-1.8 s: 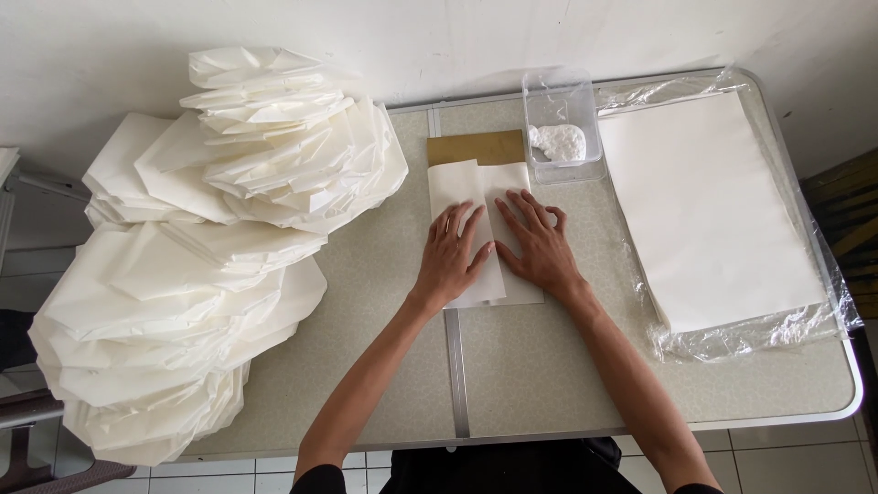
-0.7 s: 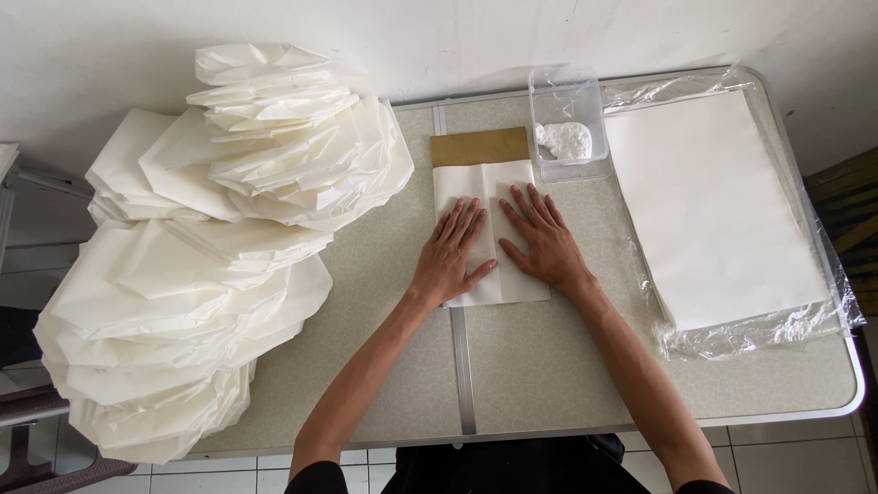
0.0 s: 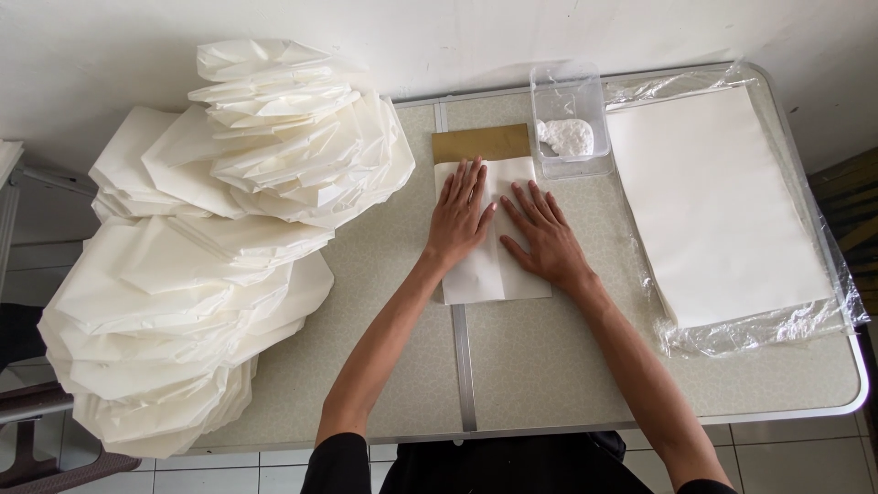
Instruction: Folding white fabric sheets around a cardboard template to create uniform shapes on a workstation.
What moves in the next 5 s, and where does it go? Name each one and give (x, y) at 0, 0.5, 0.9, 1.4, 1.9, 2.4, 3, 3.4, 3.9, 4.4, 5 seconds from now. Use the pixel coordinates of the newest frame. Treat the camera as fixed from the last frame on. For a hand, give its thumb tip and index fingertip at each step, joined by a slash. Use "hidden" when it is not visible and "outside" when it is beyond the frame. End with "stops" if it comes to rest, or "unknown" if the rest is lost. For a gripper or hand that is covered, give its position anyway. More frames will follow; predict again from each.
white sheet: (491, 231) (492, 230) (490, 228) (491, 229) (492, 229) (492, 229) (492, 228) (491, 227) (476, 241) (486, 249) (485, 250)
brown cardboard template: (480, 144) (480, 144) (480, 144) (480, 144) (480, 144) (480, 144) (481, 141) (482, 139) (481, 154) (479, 159) (477, 162)
left hand: (493, 206)/(487, 169) (499, 209)/(487, 171) (497, 271)/(489, 214) (496, 292)/(489, 229) (496, 294)/(489, 231) (499, 200)/(500, 164) (499, 190)/(500, 152) (499, 190)/(490, 151) (522, 181)/(511, 154) (530, 178)/(507, 143) (532, 177)/(501, 140)
right hand: (500, 238)/(496, 197) (499, 239)/(497, 198) (495, 279)/(492, 222) (500, 303)/(492, 239) (502, 303)/(493, 239) (505, 260)/(507, 215) (487, 285)/(517, 201) (501, 288)/(522, 211) (519, 219)/(518, 209) (524, 190)/(540, 178) (528, 247)/(538, 214)

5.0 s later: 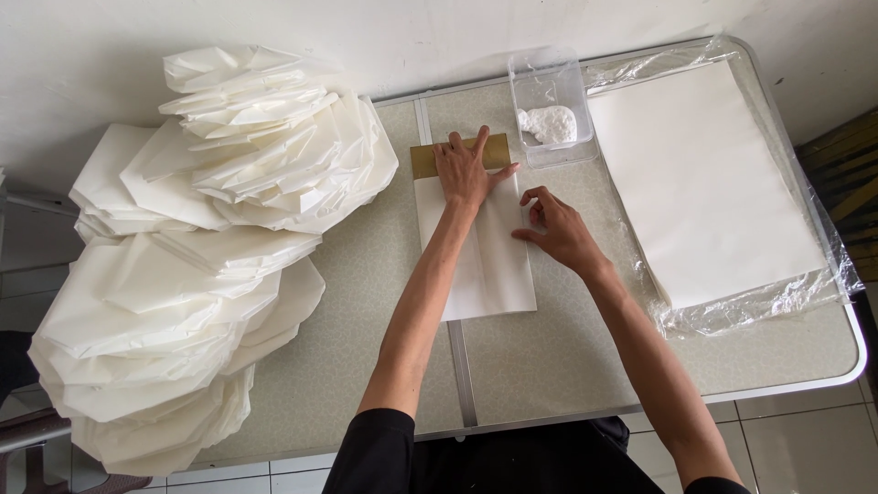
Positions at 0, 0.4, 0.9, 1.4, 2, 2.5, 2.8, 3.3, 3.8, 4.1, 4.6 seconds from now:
left hand: (517, 168)/(483, 133) (510, 176)/(481, 137) (454, 175)/(460, 145) (442, 181)/(452, 150) (453, 177)/(452, 147) (471, 269)/(470, 265) (479, 290)/(459, 268) (480, 318)/(460, 267) (496, 311)/(460, 267) (488, 270)/(462, 262) (484, 243)/(479, 236)
right hand: (517, 239)/(524, 205) (525, 288)/(534, 241) (512, 298)/(521, 240) (413, 232)/(419, 164) (422, 323)/(423, 241) (507, 258)/(492, 259) (500, 306)/(506, 257) (524, 302)/(512, 257) (514, 285)/(507, 255) (491, 259)/(502, 250) (495, 244)/(507, 243)

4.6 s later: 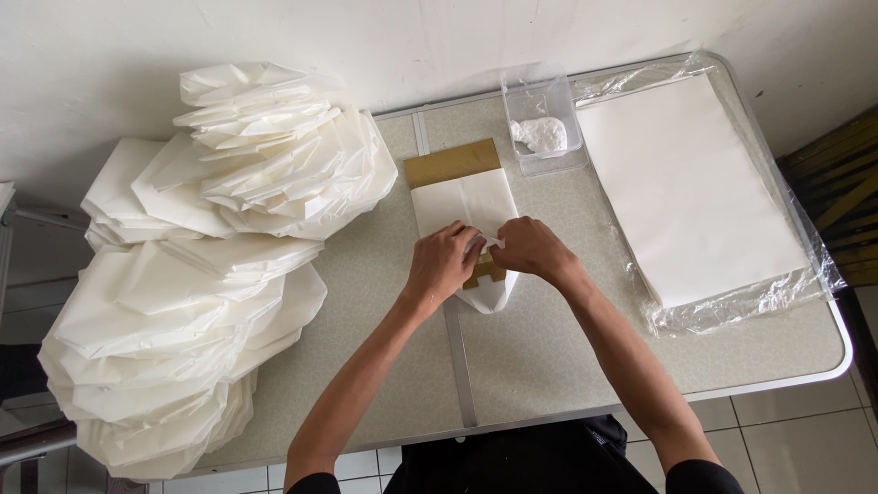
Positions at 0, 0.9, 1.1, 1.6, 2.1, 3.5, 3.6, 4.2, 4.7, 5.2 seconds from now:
brown cardboard template: (451, 163) (464, 156) stops
left hand: (483, 245)/(478, 240) (490, 255)/(489, 215) (490, 250)/(490, 221) (488, 234)/(497, 236) (440, 261)/(457, 232) (466, 248)/(476, 219) (466, 246)/(474, 223) (467, 247)/(476, 216) (469, 245)/(476, 215) (471, 249)/(479, 189)
right hand: (493, 249)/(505, 248) (486, 253)/(497, 239) (512, 285)/(499, 222) (517, 263)/(508, 239) (514, 256)/(510, 243) (475, 214)/(518, 196) (474, 212)/(516, 194) (515, 255)/(541, 223) (485, 299)/(511, 259) (479, 302)/(504, 252)

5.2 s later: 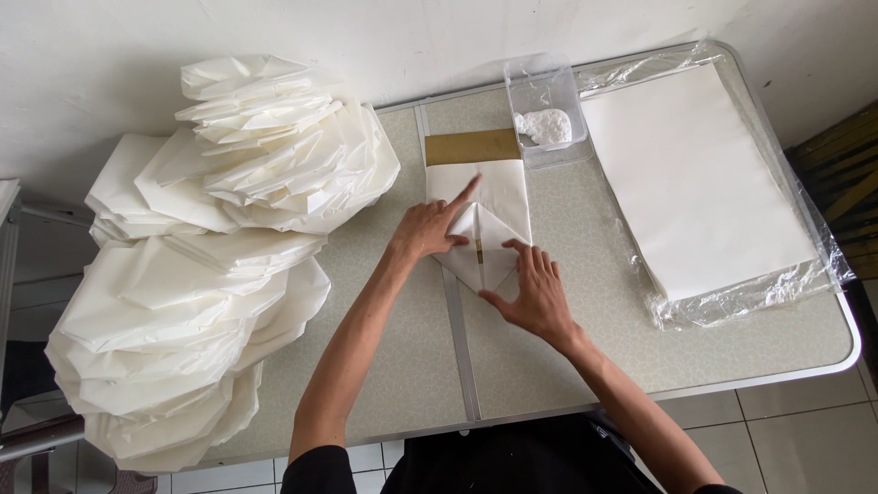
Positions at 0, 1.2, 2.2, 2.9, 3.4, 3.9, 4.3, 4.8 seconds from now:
brown cardboard template: (472, 147) (470, 149) (471, 158) stops
left hand: (472, 243)/(480, 182) (465, 227)/(458, 190) (455, 262)/(453, 242) (457, 266)/(461, 238) (460, 260)/(466, 250) (470, 255)/(459, 207) (475, 253)/(460, 179) (475, 247)/(461, 171)
right hand: (481, 296)/(506, 245) (464, 203)/(482, 178) (511, 252)/(509, 232) (513, 253)/(512, 240) (512, 252)/(512, 239) (506, 247)/(509, 222) (490, 221)/(511, 204) (449, 254)/(484, 198)

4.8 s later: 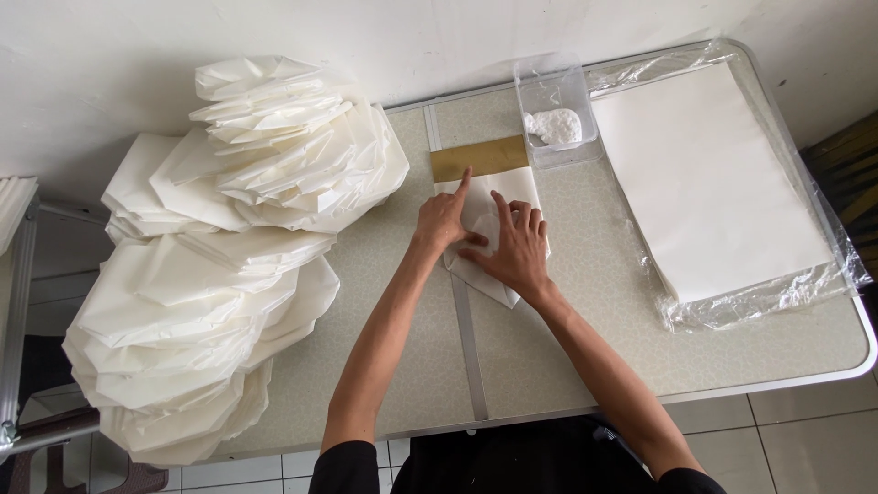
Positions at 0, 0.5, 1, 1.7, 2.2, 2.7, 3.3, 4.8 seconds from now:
white sheet: (491, 233) (492, 236) (490, 235) (490, 235) (489, 234) (483, 215) stops
brown cardboard template: (479, 158) (478, 158) (477, 157) (479, 160) (480, 156) (472, 141) stops
left hand: (484, 246)/(471, 170) (496, 218)/(480, 174) (502, 227)/(475, 174) (480, 243)/(476, 223) (468, 247)/(476, 240) (471, 242)/(474, 227) (510, 291)/(504, 279) (489, 256)/(487, 245)
right hand: (458, 253)/(494, 197) (498, 215)/(509, 181) (484, 294)/(493, 215) (517, 254)/(519, 217) (516, 240)/(511, 233) (514, 237)/(503, 229) (505, 242)/(499, 236) (497, 260)/(493, 247)

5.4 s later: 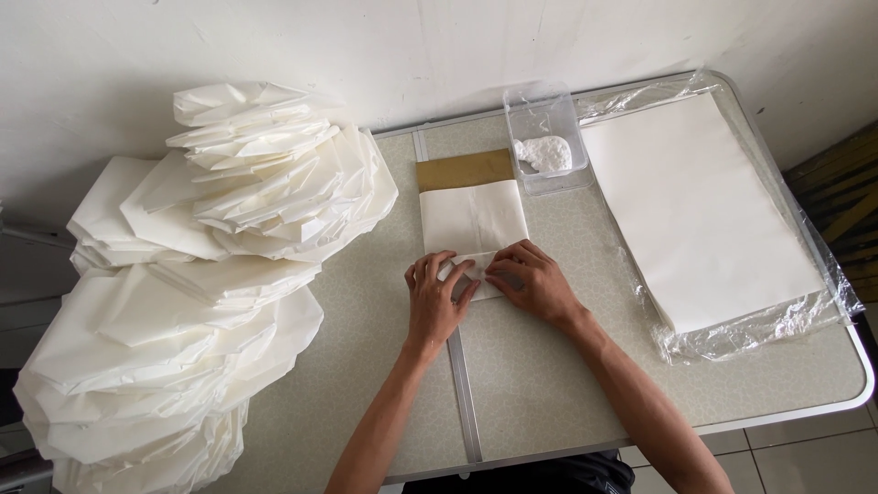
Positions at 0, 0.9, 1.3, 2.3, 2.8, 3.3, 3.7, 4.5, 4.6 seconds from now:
brown cardboard template: (464, 170) (459, 172) (463, 172) (467, 164) (469, 161) (465, 159) (464, 160) (426, 160) (419, 159)
left hand: (480, 282)/(472, 264) (478, 291)/(481, 293) (481, 304)/(479, 293) (456, 294)/(460, 287) (460, 292)/(468, 291) (465, 288)/(471, 287) (456, 268)/(434, 251) (478, 297)/(456, 252) (476, 297)/(450, 248)
right hand: (489, 279)/(488, 271) (487, 296)/(482, 257) (495, 296)/(492, 277) (493, 289)/(493, 283) (498, 285)/(495, 280) (528, 243)/(530, 223) (525, 245)/(533, 235) (541, 244)/(541, 209) (531, 259)/(542, 201)

